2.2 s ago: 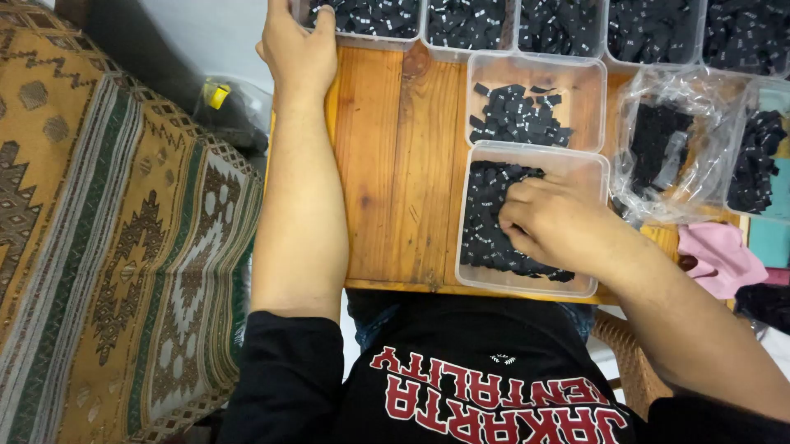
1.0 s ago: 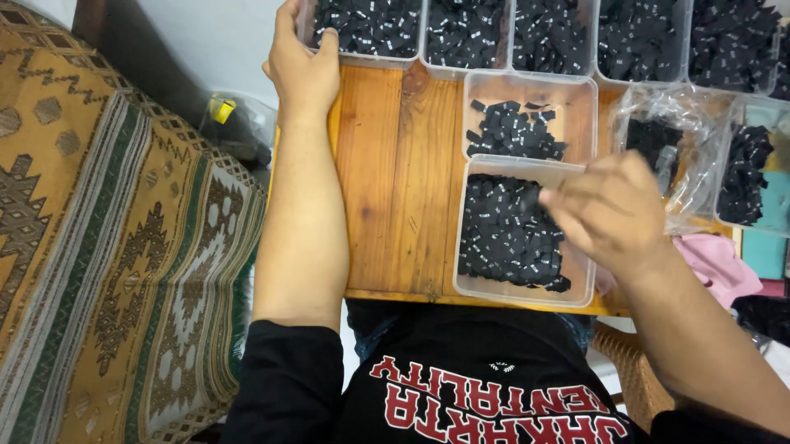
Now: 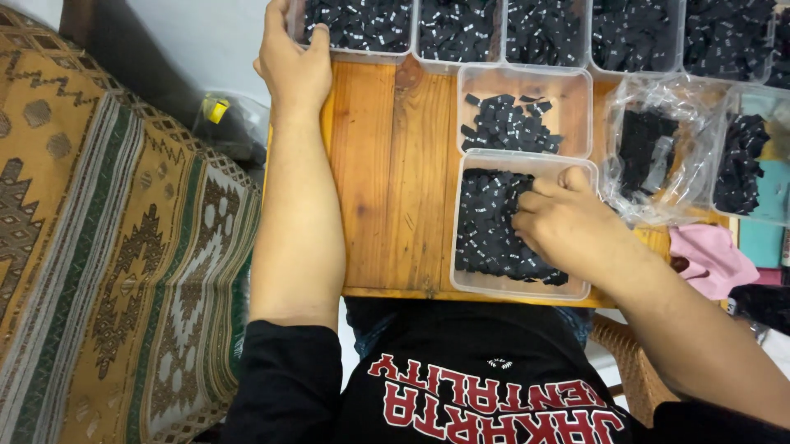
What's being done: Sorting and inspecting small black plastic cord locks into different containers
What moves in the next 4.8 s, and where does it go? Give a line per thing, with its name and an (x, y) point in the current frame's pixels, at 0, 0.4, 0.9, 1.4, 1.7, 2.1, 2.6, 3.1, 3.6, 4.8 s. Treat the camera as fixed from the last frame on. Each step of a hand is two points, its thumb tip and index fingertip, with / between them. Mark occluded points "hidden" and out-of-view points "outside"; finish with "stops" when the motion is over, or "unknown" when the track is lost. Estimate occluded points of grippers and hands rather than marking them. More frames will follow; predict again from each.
small black plastic piece: hidden hidden (523, 235) (533, 156) (540, 142) hidden hidden hidden hidden hidden
small black plastic piece: hidden hidden hidden hidden hidden hidden hidden (523, 233) (550, 142) hidden
right hand: (515, 233)/(534, 241) (509, 232)/(538, 235) (522, 248)/(542, 246) (540, 164)/(543, 160) (546, 145)/(546, 147) (540, 141)/(550, 130) (505, 251)/(530, 243) (526, 241)/(539, 243) (552, 146)/(567, 145) (515, 237)/(521, 228)

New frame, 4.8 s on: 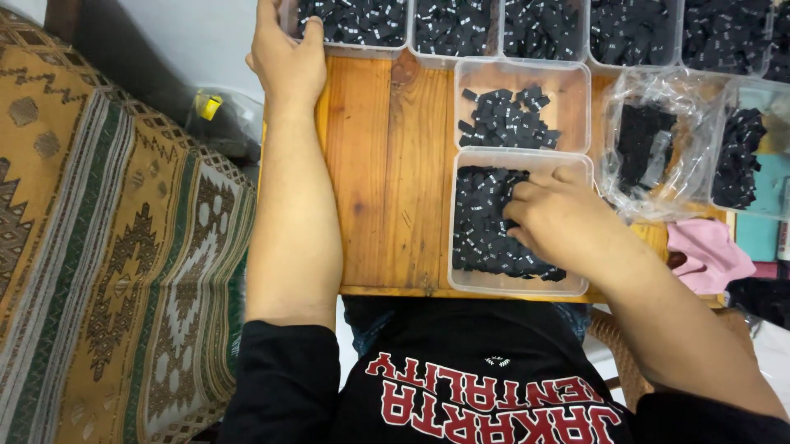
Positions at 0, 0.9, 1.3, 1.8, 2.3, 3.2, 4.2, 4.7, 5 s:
small black plastic piece: hidden (510, 213) (522, 213) (521, 214) (532, 207) (550, 197) hidden hidden hidden
right hand: (514, 233)/(520, 224) (514, 216)/(507, 212) (533, 220)/(511, 211) (526, 242)/(523, 211) (531, 224)/(533, 197) (548, 212)/(556, 188) (508, 238)/(506, 225) (507, 224)/(502, 216) (526, 223)/(494, 215)

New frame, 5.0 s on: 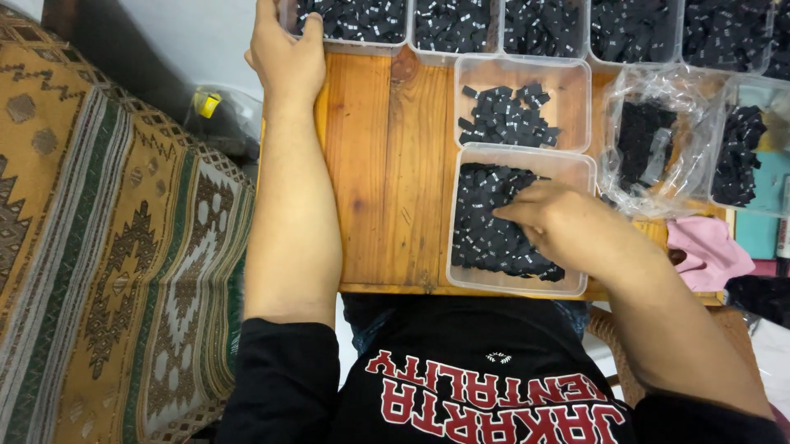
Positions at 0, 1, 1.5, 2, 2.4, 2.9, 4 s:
small black plastic piece: hidden (495, 211) (538, 117) hidden hidden hidden hidden
left hand: (313, 21)/outside (313, 21)/outside (313, 18)/outside (316, 10)/(304, 11) (314, 15)/(304, 15) (313, 17)/(301, 8) (313, 20)/outside
right hand: (525, 221)/(493, 213) (502, 215)/(492, 206) (539, 129)/(544, 100) (506, 243)/(484, 238) (495, 236)/(497, 235) (500, 230)/(504, 230) (502, 211)/(512, 202)

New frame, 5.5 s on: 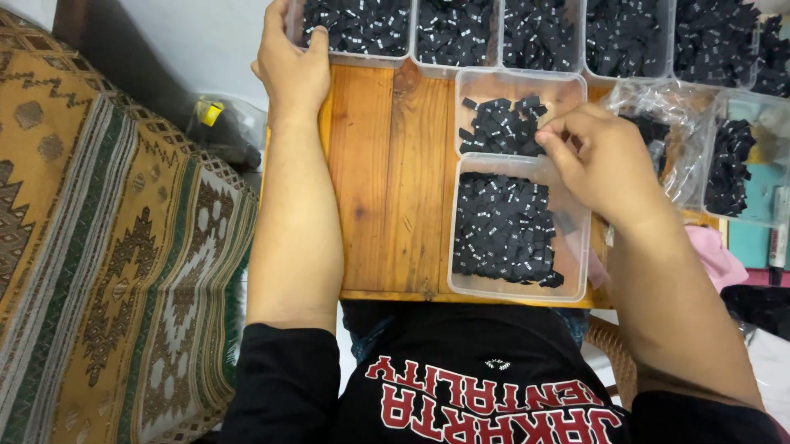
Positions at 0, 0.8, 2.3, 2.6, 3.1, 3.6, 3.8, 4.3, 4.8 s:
small black plastic piece: (539, 132) (555, 124) hidden hidden hidden hidden hidden hidden hidden
small black plastic piece: hidden hidden hidden hidden (518, 210) (538, 161) hidden hidden hidden
right hand: (543, 135)/(545, 139) (554, 125)/(557, 137) (516, 225)/(511, 214) (512, 234)/(520, 220) (522, 218)/(514, 216) (539, 163)/(542, 161) (542, 140)/(550, 101) (510, 198)/(489, 186) (518, 190)/(528, 199)

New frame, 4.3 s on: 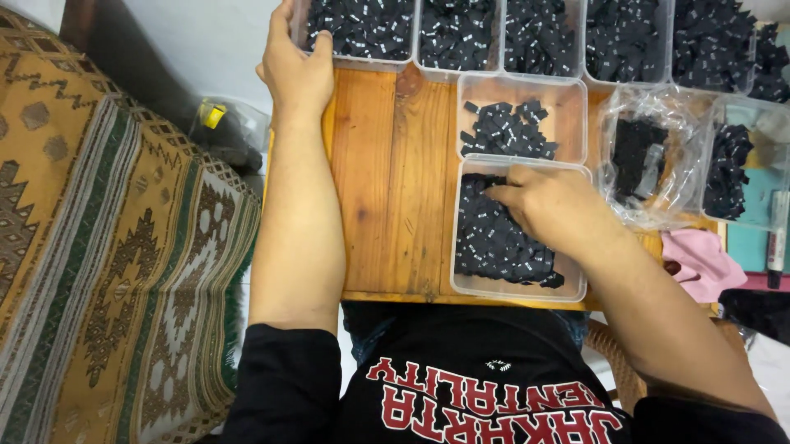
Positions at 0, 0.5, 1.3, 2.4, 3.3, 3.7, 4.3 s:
left hand: (324, 37)/(300, 0) (325, 39)/(307, 2) (325, 39)/(306, 4) (323, 38)/(302, 2) (324, 39)/(301, 4) (323, 40)/(306, 5) (323, 39)/(310, 17)
right hand: (510, 201)/(490, 189) (518, 193)/(528, 202) (521, 187)/(513, 186) (543, 189)/(533, 195) (555, 151)/(590, 191) (534, 165)/(533, 167) (499, 215)/(498, 217)

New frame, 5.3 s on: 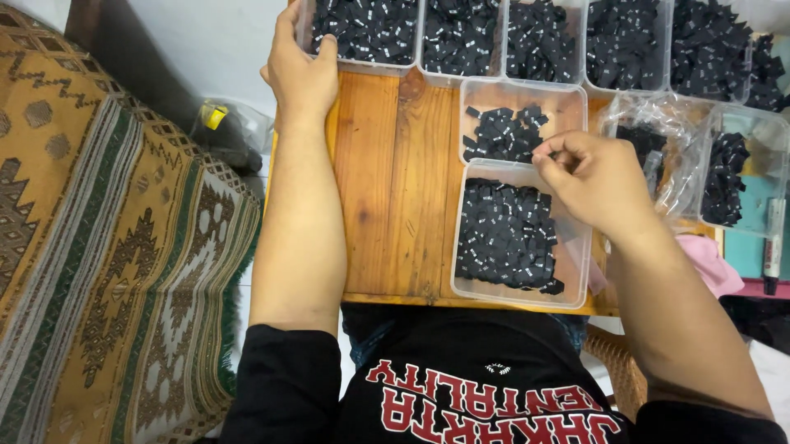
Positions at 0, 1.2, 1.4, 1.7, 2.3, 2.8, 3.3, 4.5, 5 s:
small black plastic piece: hidden (493, 202) (500, 210) (507, 223) (523, 180) (547, 146) (549, 144) hidden hidden
left hand: (328, 41)/(306, 4) (328, 41)/(315, 13) (328, 41)/(312, 7) (329, 40)/(308, 3) (326, 40)/(307, 4) (326, 41)/(304, 4) (327, 40)/(305, 5) (328, 38)/(316, 27) (328, 38)/(317, 26)
right hand: (541, 157)/(536, 160) (495, 206)/(495, 209) (504, 216)/(501, 210) (506, 235)/(508, 221) (534, 185)/(521, 169) (548, 150)/(549, 109) (554, 148)/(552, 107) (478, 235)/(475, 236) (479, 233)/(474, 235)

